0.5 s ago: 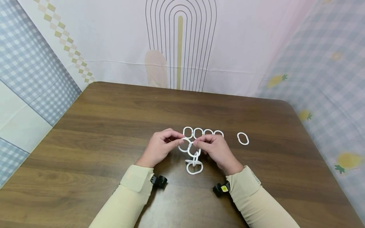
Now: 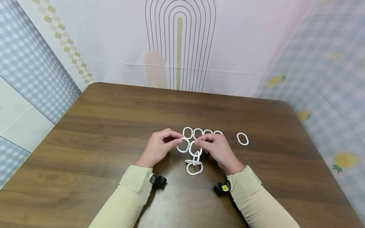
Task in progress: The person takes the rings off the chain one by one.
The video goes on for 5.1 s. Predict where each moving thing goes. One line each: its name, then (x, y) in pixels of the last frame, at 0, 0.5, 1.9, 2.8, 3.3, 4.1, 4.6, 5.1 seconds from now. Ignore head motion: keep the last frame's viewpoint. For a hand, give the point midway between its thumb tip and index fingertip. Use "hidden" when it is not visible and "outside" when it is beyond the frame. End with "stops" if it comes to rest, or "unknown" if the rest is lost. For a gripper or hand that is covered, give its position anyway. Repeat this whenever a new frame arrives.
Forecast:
white plastic ring: (183, 145) (180, 144) (176, 141) (177, 138) (177, 137) (178, 136) (178, 134) (178, 133)
left hand: (184, 139) (181, 138) (176, 137) (176, 133) (177, 132) (177, 130) stops

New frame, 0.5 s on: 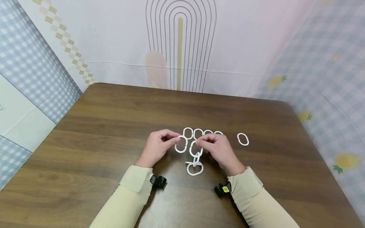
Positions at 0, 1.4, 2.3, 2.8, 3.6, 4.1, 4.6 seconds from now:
white plastic ring: (181, 144) (176, 142) (177, 139) (178, 137) (178, 136) (178, 134) (178, 133)
left hand: (181, 138) (176, 137) (177, 134) (177, 132) (178, 131) stops

